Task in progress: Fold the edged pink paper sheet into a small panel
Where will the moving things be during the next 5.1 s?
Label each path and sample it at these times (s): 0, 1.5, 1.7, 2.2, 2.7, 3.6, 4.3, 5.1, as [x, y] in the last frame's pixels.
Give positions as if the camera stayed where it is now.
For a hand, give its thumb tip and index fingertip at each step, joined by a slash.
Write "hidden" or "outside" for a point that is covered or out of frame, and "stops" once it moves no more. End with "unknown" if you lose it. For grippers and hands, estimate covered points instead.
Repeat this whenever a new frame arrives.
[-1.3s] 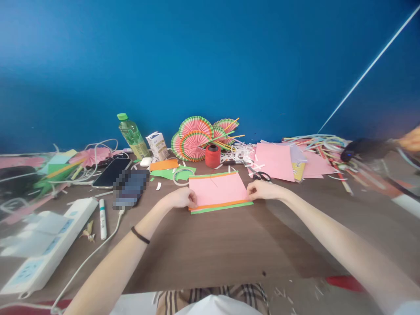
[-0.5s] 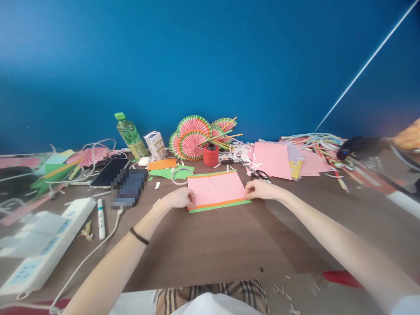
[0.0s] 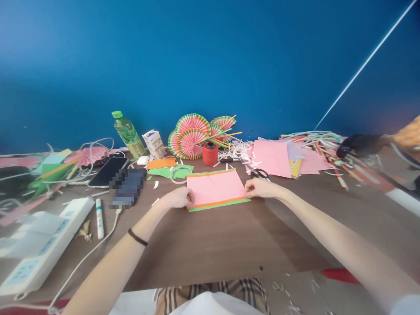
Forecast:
pink paper sheet with orange and green edging: [216, 188] [216, 188] [216, 188] [216, 188] [216, 188] [203, 200] [207, 190] [210, 189]
left hand: [194, 208]/[192, 205] [215, 220]/[215, 202] [214, 221]/[215, 202] [213, 223]/[213, 202] [201, 225]/[202, 203] [183, 226]/[190, 211] [199, 219]/[205, 210] [189, 218]/[191, 214]
right hand: [244, 198]/[248, 198] [219, 217]/[210, 203] [225, 218]/[216, 201] [244, 214]/[236, 198] [250, 214]/[241, 198] [224, 173]/[217, 172] [214, 218]/[215, 213] [230, 220]/[228, 219]

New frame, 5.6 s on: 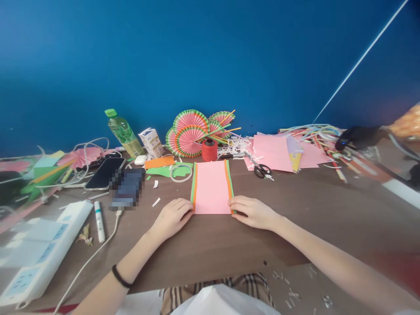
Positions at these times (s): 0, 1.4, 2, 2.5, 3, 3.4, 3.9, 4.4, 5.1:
pink paper sheet with orange and green edging: [212, 186] [213, 185] [213, 184] [213, 185] [213, 184] [212, 182] [209, 173] [207, 198] [213, 212]
left hand: [192, 211]/[193, 212] [193, 207]/[191, 210] [193, 210]/[217, 208] [184, 210]/[200, 210] [192, 210]/[194, 212] [190, 202]/[193, 203] [180, 154]/[180, 156] [191, 183]/[188, 183] [188, 183]/[188, 184]
right hand: [234, 216]/[231, 215] [234, 206]/[239, 210] [235, 208]/[215, 210] [240, 209]/[228, 213] [233, 209]/[235, 212] [234, 203]/[234, 207] [233, 145]/[233, 141] [217, 183]/[216, 182] [219, 176]/[217, 177]

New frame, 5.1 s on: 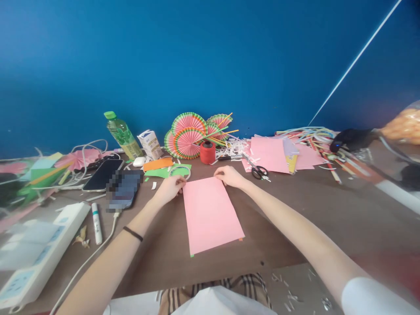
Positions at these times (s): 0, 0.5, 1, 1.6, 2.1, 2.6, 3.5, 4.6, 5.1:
pink paper sheet with orange and green edging: [211, 214] [210, 217] [211, 219] [210, 220] [211, 220] [208, 221] [215, 219] [208, 192] [208, 183]
left hand: [186, 184]/[186, 185] [185, 186]/[186, 188] [184, 187]/[185, 190] [185, 193]/[186, 196] [190, 198]/[196, 188] [190, 188]/[189, 191] [193, 191]/[190, 191] [194, 216]/[194, 221] [195, 202]/[188, 206]
right hand: [217, 177]/[215, 179] [217, 182]/[216, 182] [220, 182]/[219, 185] [224, 190]/[220, 190] [218, 194]/[211, 184] [220, 186]/[219, 188] [222, 182]/[220, 182] [234, 214]/[232, 216] [226, 198]/[233, 201]

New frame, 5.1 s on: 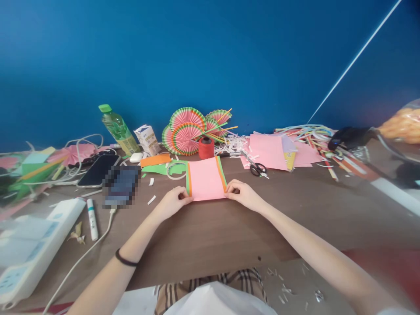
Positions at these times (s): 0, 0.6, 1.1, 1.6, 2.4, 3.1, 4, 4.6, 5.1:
pink paper sheet with orange and green edging: [206, 179] [206, 182] [207, 182] [206, 181] [205, 179] [207, 210] [211, 217] [213, 219] [214, 220]
left hand: [192, 199]/[185, 203] [192, 203]/[184, 205] [191, 204]/[185, 207] [187, 205]/[207, 205] [186, 200]/[187, 201] [185, 178]/[185, 182] [186, 188]/[187, 190] [182, 196]/[187, 199] [194, 201]/[199, 188]
right hand: [224, 195]/[231, 198] [225, 198]/[230, 199] [225, 200]/[231, 200] [226, 201]/[213, 205] [224, 198]/[223, 200] [219, 177]/[218, 177] [222, 183]/[220, 186] [226, 189]/[223, 192] [214, 196]/[209, 184]

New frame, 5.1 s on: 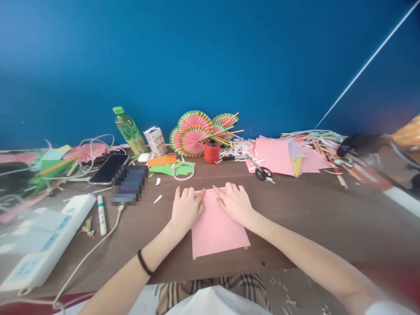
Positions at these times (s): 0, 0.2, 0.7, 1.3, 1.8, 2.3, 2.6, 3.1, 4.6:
pink paper sheet with orange and green edging: [218, 222] [217, 223] [216, 227] [210, 187] [208, 187] [208, 186] [208, 186] [207, 186] [210, 210]
left hand: [199, 201]/[204, 189] [199, 200]/[203, 191] [195, 196]/[197, 197] [188, 169]/[189, 169] [192, 208]/[190, 213] [192, 204]/[187, 208] [191, 204]/[187, 207] [191, 205]/[195, 210] [187, 187]/[188, 189]
right hand: [218, 198]/[214, 186] [220, 195]/[215, 188] [225, 193]/[222, 190] [233, 164]/[227, 162] [228, 203]/[226, 207] [227, 199]/[230, 203] [226, 200]/[230, 202] [225, 201]/[226, 205] [220, 183]/[221, 185]

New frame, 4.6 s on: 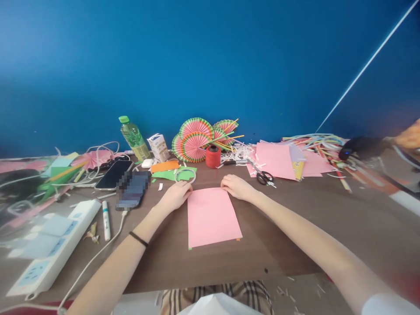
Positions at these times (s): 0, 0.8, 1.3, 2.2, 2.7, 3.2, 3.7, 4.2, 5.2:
pink paper sheet with orange and green edging: [212, 215] [213, 218] [213, 218] [210, 213] [208, 182] [208, 185] [208, 186] [207, 185] [211, 206]
left hand: [190, 191]/[190, 194] [186, 197]/[190, 201] [191, 193]/[192, 197] [194, 185]/[197, 188] [197, 199]/[195, 202] [196, 201]/[194, 204] [195, 202]/[202, 200] [200, 204]/[205, 204] [195, 186]/[195, 189]
right hand: [222, 187]/[223, 189] [226, 192]/[225, 196] [224, 189]/[224, 191] [223, 186]/[220, 187] [226, 195]/[226, 198] [224, 198]/[224, 198] [224, 198]/[220, 196] [223, 201]/[223, 202] [220, 184]/[219, 186]

